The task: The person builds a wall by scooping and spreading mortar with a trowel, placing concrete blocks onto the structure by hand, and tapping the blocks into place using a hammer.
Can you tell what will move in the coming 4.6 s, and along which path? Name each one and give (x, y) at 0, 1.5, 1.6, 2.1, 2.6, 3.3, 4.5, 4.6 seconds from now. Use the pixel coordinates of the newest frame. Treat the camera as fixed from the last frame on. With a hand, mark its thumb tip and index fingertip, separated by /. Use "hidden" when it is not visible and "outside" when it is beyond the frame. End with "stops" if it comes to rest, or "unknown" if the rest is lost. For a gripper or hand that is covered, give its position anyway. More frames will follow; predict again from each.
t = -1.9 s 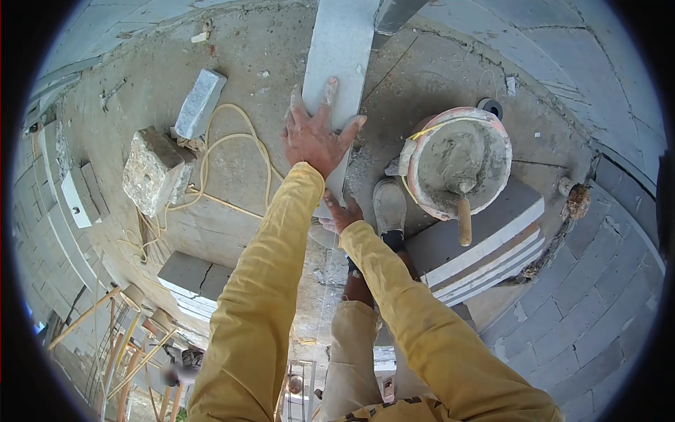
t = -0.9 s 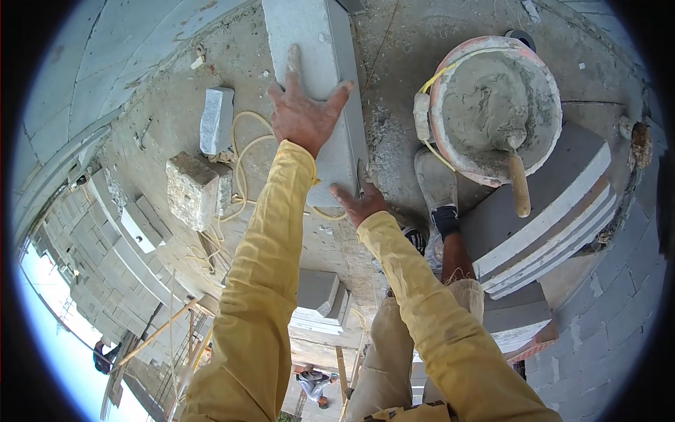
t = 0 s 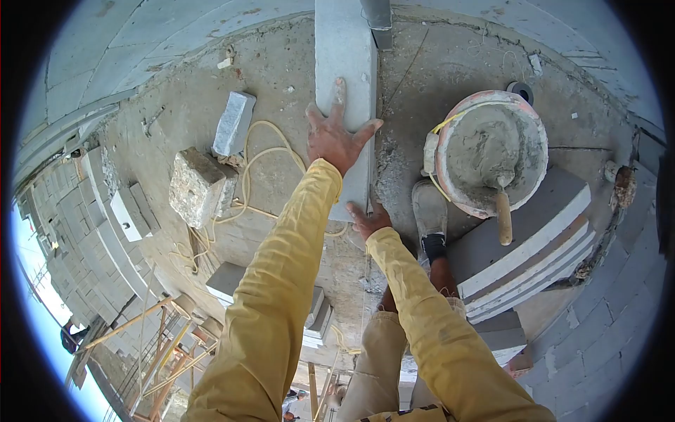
long light gray concrete block: (345, 95) (347, 113) (347, 112) (350, 117) (351, 111) (353, 108) (352, 73) (353, 71)
left hand: (381, 127)/(335, 85) (377, 123)/(328, 89) (376, 123)/(329, 90) (364, 123)/(315, 98) (339, 177)/(336, 174) (339, 177)/(337, 170) (336, 82)/(311, 81) (337, 79)/(316, 83)
right hand: (347, 206)/(366, 192) (354, 227)/(371, 211) (350, 220)/(363, 209) (352, 216)/(366, 204) (354, 217)/(366, 204) (356, 217)/(368, 205) (501, 223)/(514, 210) (499, 222)/(511, 209)

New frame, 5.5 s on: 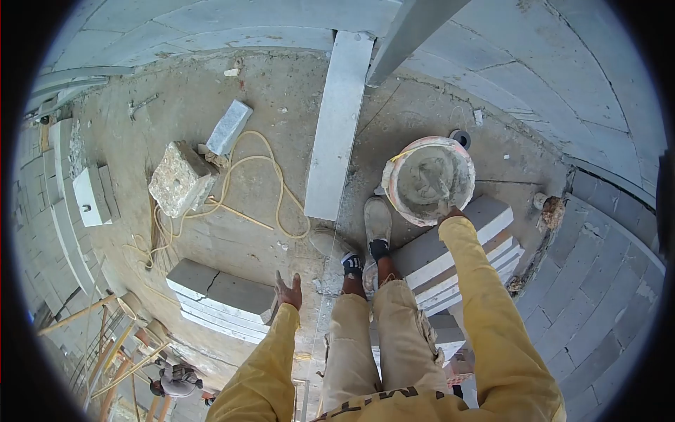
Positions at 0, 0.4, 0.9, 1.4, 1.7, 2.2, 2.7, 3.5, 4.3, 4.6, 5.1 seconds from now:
wooden-handled trowel: (445, 200) (437, 198) (434, 210) (430, 204) stops
left hand: (299, 272)/(275, 269) (316, 226)/(287, 213) (327, 202)/(306, 186) (317, 310)/(297, 297) (313, 373)/(307, 367) (313, 380)/(305, 354) (284, 365)/(286, 359) (313, 349)/(311, 339) (287, 366)/(289, 354) (280, 363)/(284, 351) (279, 353)/(281, 337)
right hand: (443, 220)/(449, 213) (444, 220)/(448, 211) (428, 224)/(440, 217) (424, 278)/(432, 266) (433, 311)/(434, 304) (436, 324)/(435, 313) (462, 321)/(460, 326) (483, 356)/(482, 354) (475, 374)/(472, 375) (466, 363)/(463, 365) (440, 344)/(443, 337)

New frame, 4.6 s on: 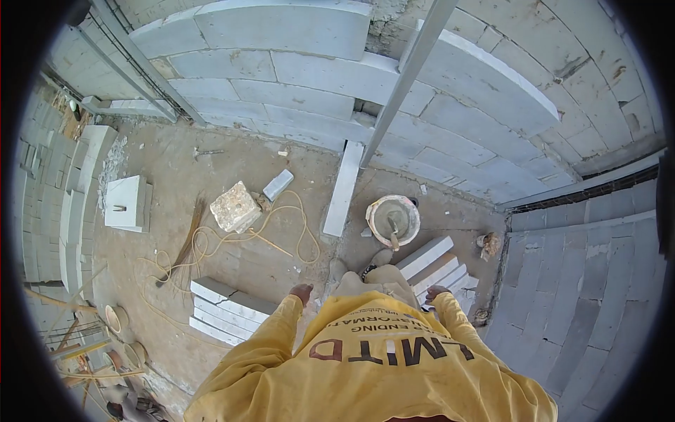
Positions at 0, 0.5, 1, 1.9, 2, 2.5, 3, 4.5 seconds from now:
left hand: (307, 297)/(311, 289) (307, 290)/(312, 276) (304, 277)/(300, 273) (303, 271)/(297, 270) (302, 270)/(296, 270) (303, 269)/(297, 270) (307, 267)/(300, 269) (413, 232)/(398, 233)
right hand: (426, 291)/(425, 294) (413, 311)/(415, 310) (403, 296)/(404, 294) (399, 304)/(401, 302) (396, 303)/(396, 302) (397, 304)/(396, 304) (401, 306)/(400, 305) (410, 246)/(410, 248)

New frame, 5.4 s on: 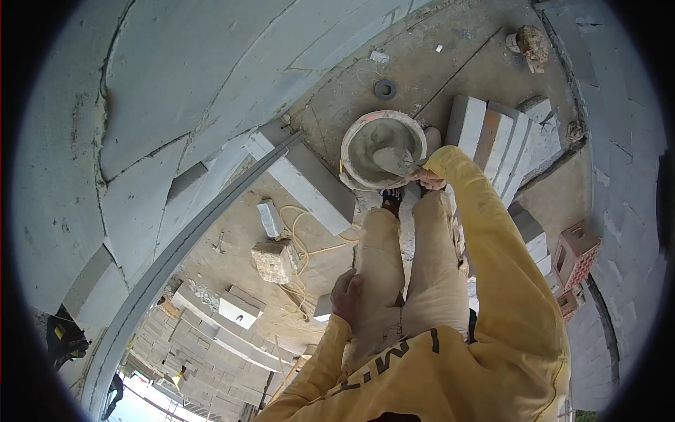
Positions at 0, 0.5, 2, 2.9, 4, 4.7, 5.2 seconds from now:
wooden-handled trowel: (403, 166) (567, 206) hidden hidden hidden hidden hidden
left hand: (358, 281)/(355, 276) (310, 267)/(314, 263) (346, 204)/(345, 198) (344, 223)/(346, 222) (361, 248)/(355, 236) (361, 224)/(357, 215) (393, 213)/(381, 201)
right hand: (412, 179)/(422, 184) (575, 268)/(556, 253) unknown

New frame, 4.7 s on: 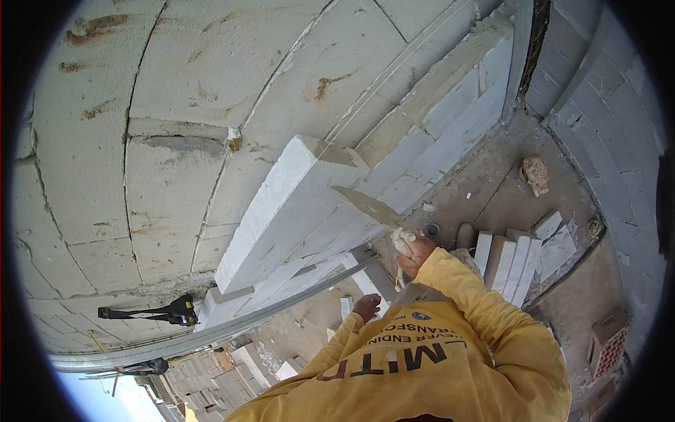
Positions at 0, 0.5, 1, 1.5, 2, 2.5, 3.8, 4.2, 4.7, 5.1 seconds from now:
wooden-handled trowel: (382, 216) (377, 198) (370, 186) (406, 261) (413, 278) stops
large light gray concrete block: (482, 253) (482, 253) (482, 253) (482, 253) (482, 253) (476, 257) (346, 227) (289, 59) outside (385, 16)
left hand: (378, 300)/(379, 298) (381, 293)/(383, 291) (379, 291)/(380, 289) (361, 306)/(364, 303) (353, 330)/(354, 330) (368, 325)/(366, 327) (287, 397)/(248, 337) (186, 7)/(157, 5) outside outside
right hand: (395, 253)/(397, 237) (402, 197)/(391, 223) (399, 176)/(396, 212) (414, 265)/(409, 284) (419, 291)/(424, 292) (464, 285)/(485, 281) (408, 313)/(408, 249) (378, 49)/(372, 64) (475, 93)/(469, 92) (504, 145)/(503, 142)

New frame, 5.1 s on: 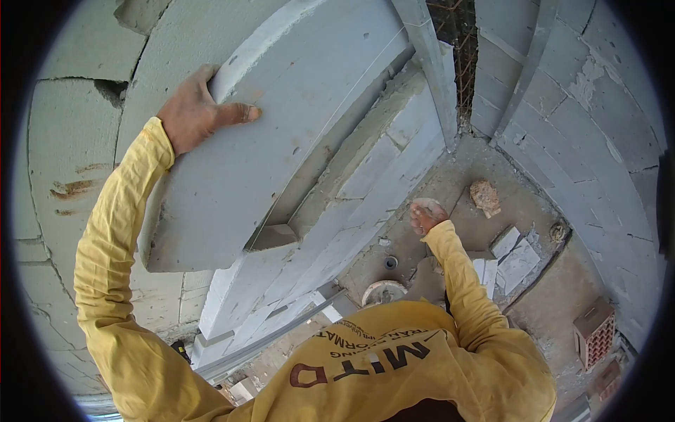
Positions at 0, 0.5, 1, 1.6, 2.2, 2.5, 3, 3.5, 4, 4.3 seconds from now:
large light gray concrete block: (274, 132) (298, 128) (293, 137) (322, 157) (328, 158) (326, 156) (314, 159) (324, 139) (305, 106) (277, 88)
left hand: (255, 117)/(226, 78) (292, 114)/(260, 77) (314, 99)/(279, 67) (332, 132)/(298, 105) (331, 139)/(298, 113) (290, 165)/(267, 148) (265, 244)/(238, 203) (266, 236)/(251, 198) (271, 215)/(264, 187) (248, 220)/(239, 189)
right hand: (413, 207)/(414, 203) (442, 230)/(442, 230) (449, 245)/(449, 246) (462, 265)/(462, 265) (461, 268)/(461, 267) (453, 240)/(452, 239) (422, 223)/(424, 222) (455, 339)/(458, 340) (405, 390)/(405, 392) (457, 359)/(459, 361)

